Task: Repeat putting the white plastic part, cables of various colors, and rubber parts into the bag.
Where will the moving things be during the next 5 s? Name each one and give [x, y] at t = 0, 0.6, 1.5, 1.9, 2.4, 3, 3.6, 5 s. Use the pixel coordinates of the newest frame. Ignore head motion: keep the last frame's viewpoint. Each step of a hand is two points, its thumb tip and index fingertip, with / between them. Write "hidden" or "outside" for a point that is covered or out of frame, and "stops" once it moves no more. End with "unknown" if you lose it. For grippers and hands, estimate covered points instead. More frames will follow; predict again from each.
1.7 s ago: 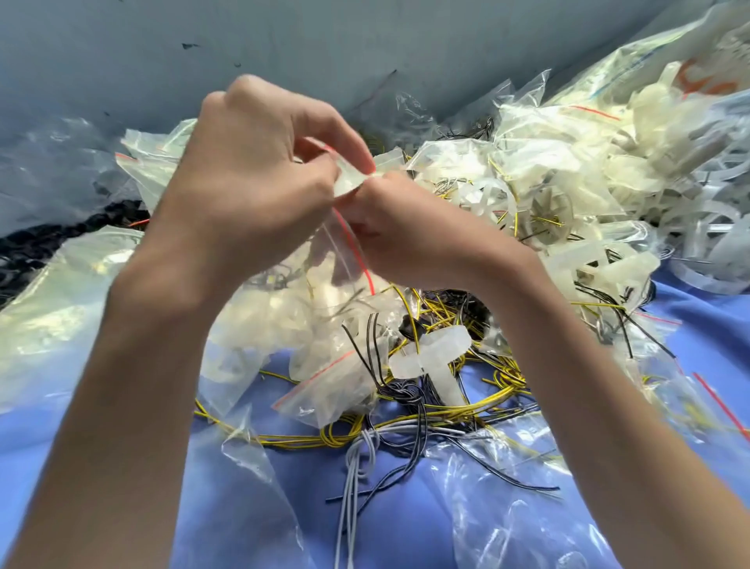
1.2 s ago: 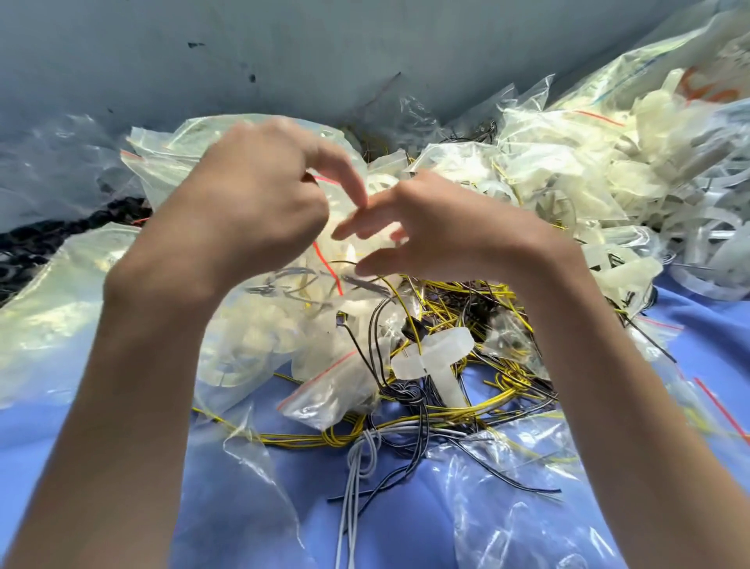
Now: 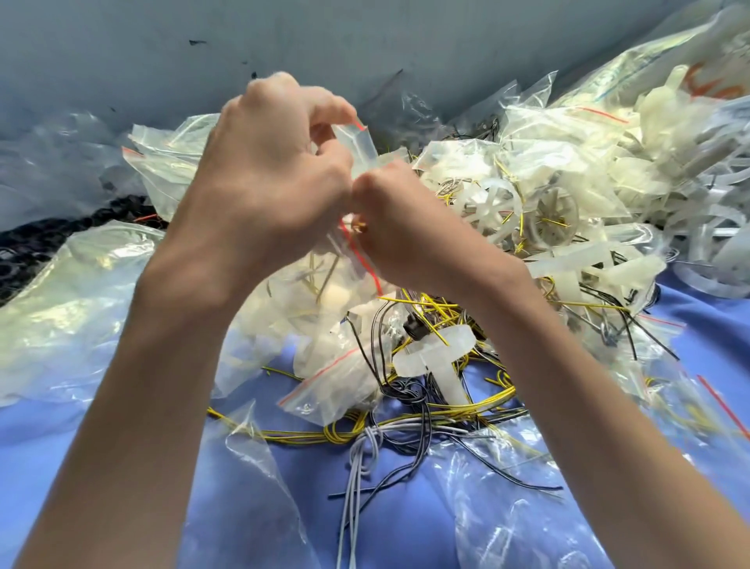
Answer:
large clear zip bag with red seal: [311, 282] [317, 288] [309, 277] [293, 275] [289, 276] [285, 274] [290, 271] [295, 292]
yellow cable: [314, 287] [328, 291] [303, 300] [268, 311] [270, 304] [269, 327] [270, 320] [283, 328]
knotted black cable bundle: hidden hidden hidden hidden hidden hidden [432, 260] [385, 180]
left hand: [329, 134]/[359, 102] [350, 141]/[396, 114] [320, 144]/[368, 119] [337, 156]/[396, 127] [342, 157]/[400, 128] [308, 159]/[354, 139] [319, 166]/[337, 146] [409, 189]/[384, 217]
right hand: [335, 227]/[327, 252] [350, 214]/[350, 238] [353, 201]/[334, 203] [324, 311]/[312, 319] [335, 297]/[304, 319] [357, 232]/[336, 242] [434, 250]/[435, 232] [389, 186]/[380, 169]

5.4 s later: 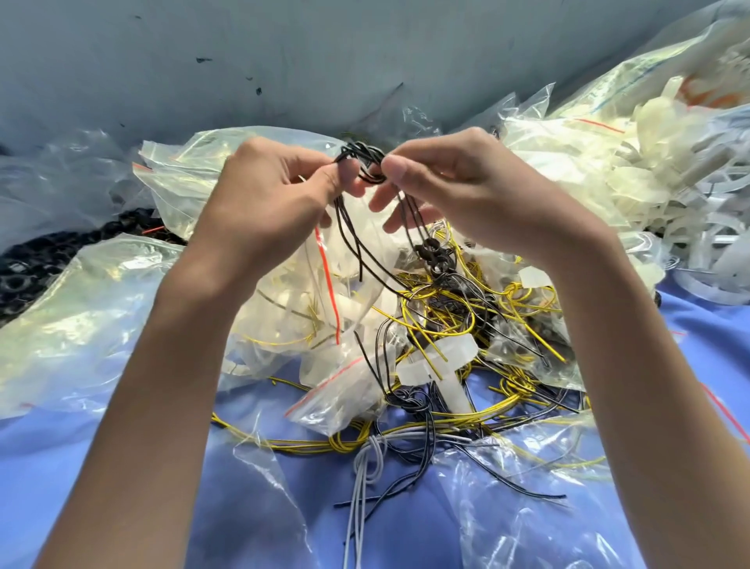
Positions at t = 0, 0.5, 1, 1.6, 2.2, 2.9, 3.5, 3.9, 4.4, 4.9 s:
large clear zip bag with red seal: [293, 299] [319, 296] [320, 299] [296, 297] [308, 294] [308, 285] [317, 280] stops
knotted black cable bundle: [363, 167] [387, 163] [388, 208] [368, 186] [336, 231] [296, 288] [308, 280] stops
black rubber part: [431, 252] [431, 252] [431, 252] [431, 252] hidden hidden [431, 252] [421, 255] [419, 269] [416, 275]
left hand: [357, 156]/[366, 183] [392, 173]/[369, 224] [400, 211]/[402, 171] [368, 197]/[365, 178] [338, 169]/[382, 162] [333, 152]/[379, 139] [337, 159]/[377, 152] [332, 158]/[374, 148] [335, 157]/[377, 149] [338, 161]/[384, 153]
right hand: [384, 164]/[379, 201] [375, 188]/[356, 180] [396, 219]/[407, 252] [428, 149]/[406, 142] [356, 223]/[329, 232] [339, 294]/[312, 287] [425, 264]/[409, 239] [421, 282]/[413, 260] [412, 281]/[408, 258] [404, 289]/[401, 259]

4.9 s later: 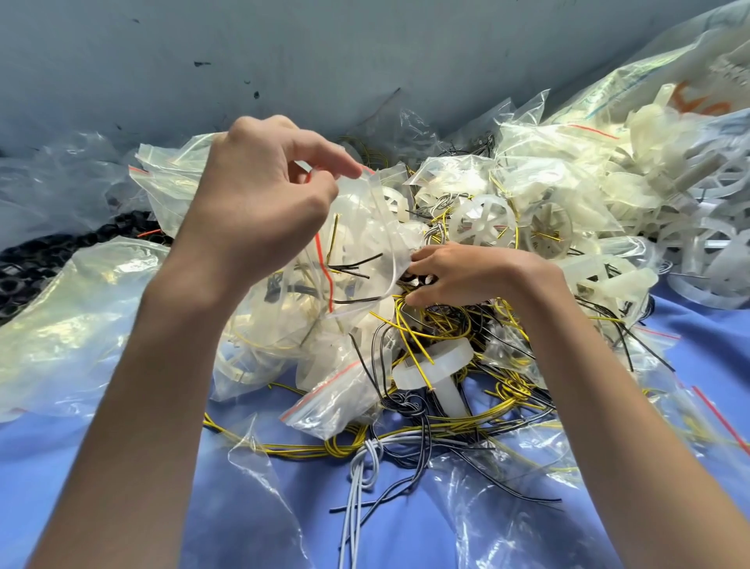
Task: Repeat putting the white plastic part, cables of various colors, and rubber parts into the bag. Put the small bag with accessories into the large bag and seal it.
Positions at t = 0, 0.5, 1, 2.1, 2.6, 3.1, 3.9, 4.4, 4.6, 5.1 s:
large clear zip bag with red seal: [311, 285] [298, 292] [292, 281] [449, 343] [434, 355] [400, 377] [393, 401] [374, 426] [376, 421] [368, 421]
yellow cable: [275, 345] [275, 347] [288, 339] [445, 384] [426, 390] [399, 394] [397, 418] [393, 425] stops
knotted black cable bundle: [302, 285] [298, 283] [289, 283] [450, 373] [422, 373] [378, 359] [362, 403] [327, 451] [331, 448] [330, 441]
black rubber part: [412, 279] [336, 233] hidden hidden hidden hidden hidden hidden hidden hidden
small zip bag with accessories: hidden hidden hidden hidden hidden hidden [389, 242] [389, 242] [378, 245] [395, 194]
left hand: [335, 166]/[380, 158] [334, 170]/[369, 161] [295, 142]/[336, 136] [380, 221]/[364, 240] [371, 199]/[337, 235] [330, 203]/[309, 239] [372, 288]/[356, 299] [323, 357]/[289, 353] [328, 350]/[291, 345] [415, 286]/[390, 305]
right hand: [400, 293]/[398, 263] [337, 254]/[329, 242] [352, 227]/[348, 253] [460, 123]/[466, 156] [431, 182]/[441, 220] [377, 243]/[426, 274] [454, 262]/[446, 215] [392, 276]/[380, 260] [374, 269]/[361, 234] [408, 150]/[406, 139]

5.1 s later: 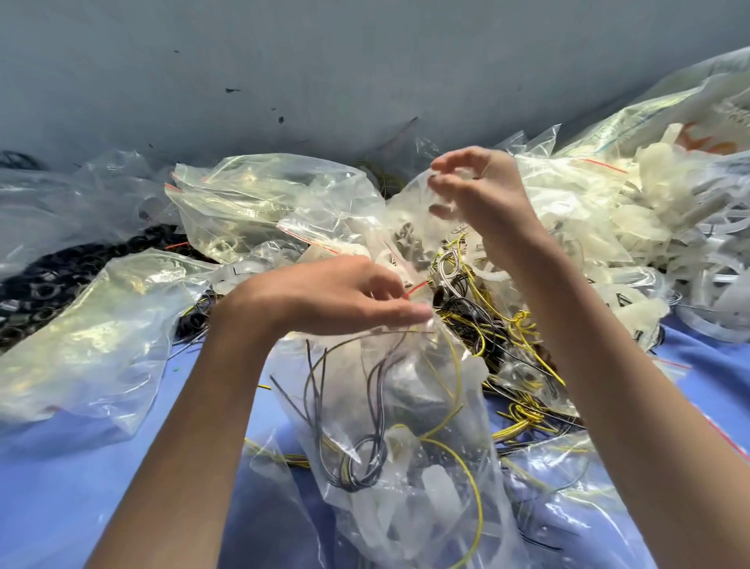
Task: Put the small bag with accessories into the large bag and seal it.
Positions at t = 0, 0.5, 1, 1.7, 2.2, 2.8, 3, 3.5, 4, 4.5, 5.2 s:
small zip bag with accessories: [420, 223] [407, 188] [389, 160] [419, 239] [457, 205] [384, 179] [388, 189] [410, 174] [414, 200] [414, 206] [413, 213]
left hand: [438, 309]/[409, 325] [420, 224]/[389, 199] [397, 213]/[384, 199] [430, 288]/[392, 158] [473, 255]/[447, 229] [387, 205]/[394, 206] [395, 203]/[388, 212] [415, 228]/[373, 153] [428, 222]/[397, 213] [426, 192]/[383, 186] [366, 313]/[371, 311]
right hand: [429, 181]/[429, 171] [405, 121]/[404, 109] [438, 110]/[363, 178] [472, 222]/[447, 207] [470, 171]/[474, 173] [396, 215]/[440, 139] [412, 207]/[426, 120] [419, 240]/[414, 174] [404, 229]/[414, 187] [411, 201]/[391, 205] [413, 203]/[415, 166]

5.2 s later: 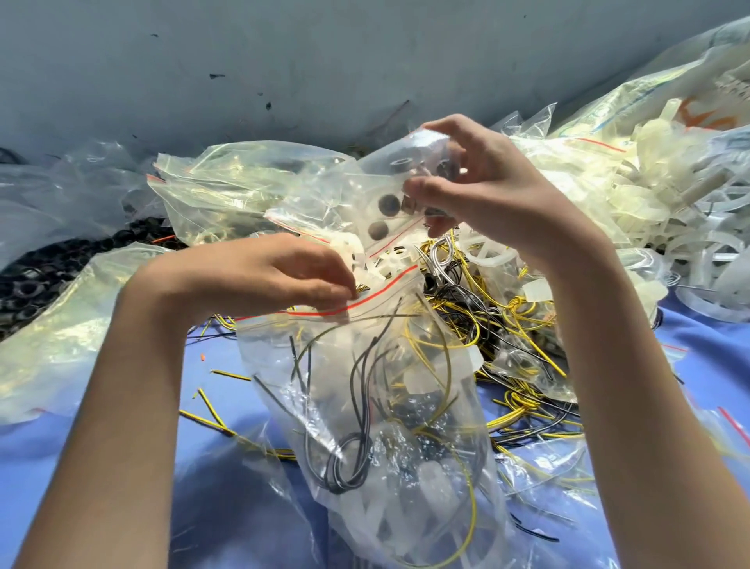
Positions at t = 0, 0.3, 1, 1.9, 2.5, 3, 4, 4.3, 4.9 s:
large clear zip bag with red seal: [381, 417] [383, 420] [387, 404] [419, 396] [401, 373] [421, 368] [419, 376] stops
yellow cable: [415, 429] [416, 430] [420, 434] [447, 427] [399, 439] [434, 439] [428, 447] stops
knotted black cable bundle: [346, 452] [345, 455] [347, 460] [393, 449] [388, 424] [426, 413] [420, 424] stops
small zip bag with accessories: [401, 194] [382, 205] [387, 226] [424, 303] hidden hidden hidden hidden hidden
left hand: [355, 302]/[362, 299] [366, 326]/[364, 335] [358, 273]/[344, 317] [379, 226]/[361, 259] [354, 184]/[339, 216] [319, 250]/[312, 269] [295, 275]/[284, 245] [298, 279]/[288, 245] [309, 266]/[302, 283]
right hand: [402, 185]/[404, 146] [383, 217]/[387, 208] [366, 202]/[367, 208] [391, 288]/[385, 277] [411, 228]/[434, 268] [439, 198]/[437, 212] [468, 220]/[468, 237] [454, 227]/[468, 236] [458, 225]/[465, 235]

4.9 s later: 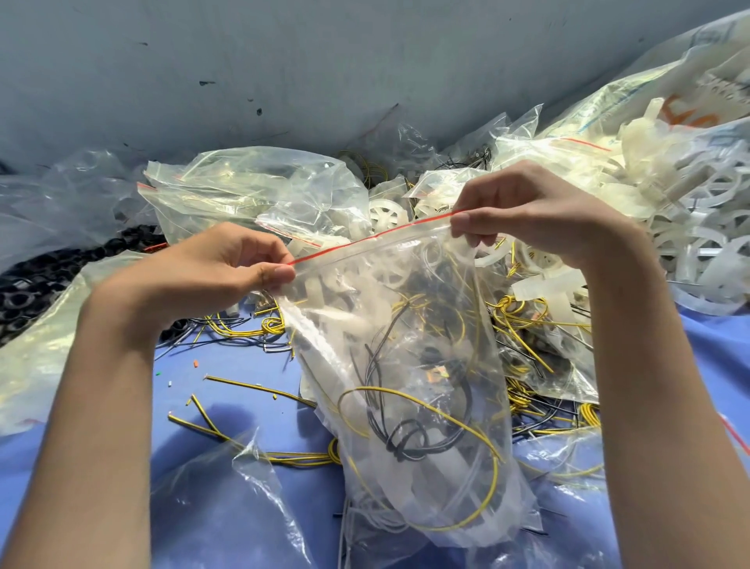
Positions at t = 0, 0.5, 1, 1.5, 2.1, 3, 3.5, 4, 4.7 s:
large clear zip bag with red seal: [410, 379] [412, 388] [413, 385] [413, 385] [411, 387] [405, 390] [405, 389] [410, 355] [367, 220]
yellow cable: [422, 448] [423, 458] [425, 460] [426, 457] [425, 460] [426, 458] [425, 457] [415, 413] [378, 243]
knotted black cable bundle: [412, 428] [418, 438] [418, 441] [419, 439] [418, 443] [418, 446] [417, 444] [419, 401] [364, 258]
left hand: [299, 271]/[292, 288] [327, 282]/[323, 290] [332, 282]/[322, 285] [349, 284]/[328, 279] [352, 267]/[350, 272] [381, 266]/[368, 272] [376, 268]/[374, 273] [404, 283]/[373, 312] [288, 141]/[337, 149]
right hand: [444, 227]/[451, 237] [446, 237]/[443, 248] [434, 239]/[439, 245] [428, 242]/[429, 253] [415, 245]/[418, 258] [389, 259]/[387, 269] [382, 257]/[385, 273] [377, 201]/[385, 229] [382, 250]/[380, 125]

